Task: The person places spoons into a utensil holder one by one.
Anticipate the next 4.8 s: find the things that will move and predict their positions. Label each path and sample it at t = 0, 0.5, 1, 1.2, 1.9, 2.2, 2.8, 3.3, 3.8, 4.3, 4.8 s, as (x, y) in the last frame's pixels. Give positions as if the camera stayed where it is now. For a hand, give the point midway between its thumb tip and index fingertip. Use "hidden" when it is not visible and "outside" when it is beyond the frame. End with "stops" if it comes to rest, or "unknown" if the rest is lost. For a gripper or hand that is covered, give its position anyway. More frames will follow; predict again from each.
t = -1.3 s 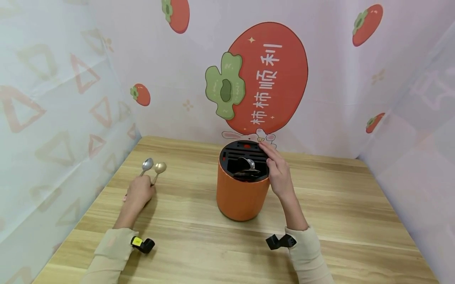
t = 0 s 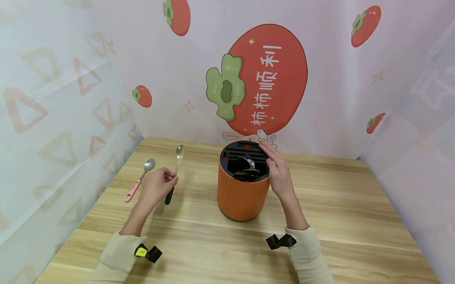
gold spoon with dark green handle: (174, 174) (184, 171) (193, 168) (199, 164) (217, 147) (224, 139) (234, 150) (239, 165) stops
left hand: (171, 179) (180, 176) (190, 174) (196, 171) (215, 156) (222, 149) (231, 157) (225, 162) (203, 167) (183, 171) (158, 173)

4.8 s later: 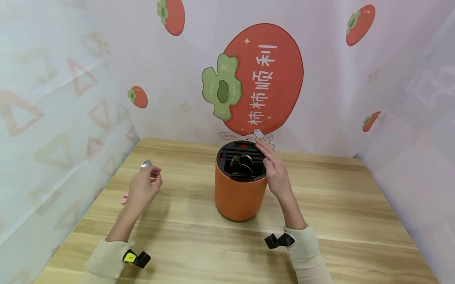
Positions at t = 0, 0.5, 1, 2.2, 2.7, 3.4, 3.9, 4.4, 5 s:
silver spoon with pink handle: (136, 181) (136, 181) (137, 180) (145, 175) (155, 169) (171, 166) (183, 162) (198, 158) (217, 146)
left hand: (155, 174) (136, 180) (129, 187) (139, 184) (150, 176) (167, 173) (180, 171) (197, 168) (216, 158)

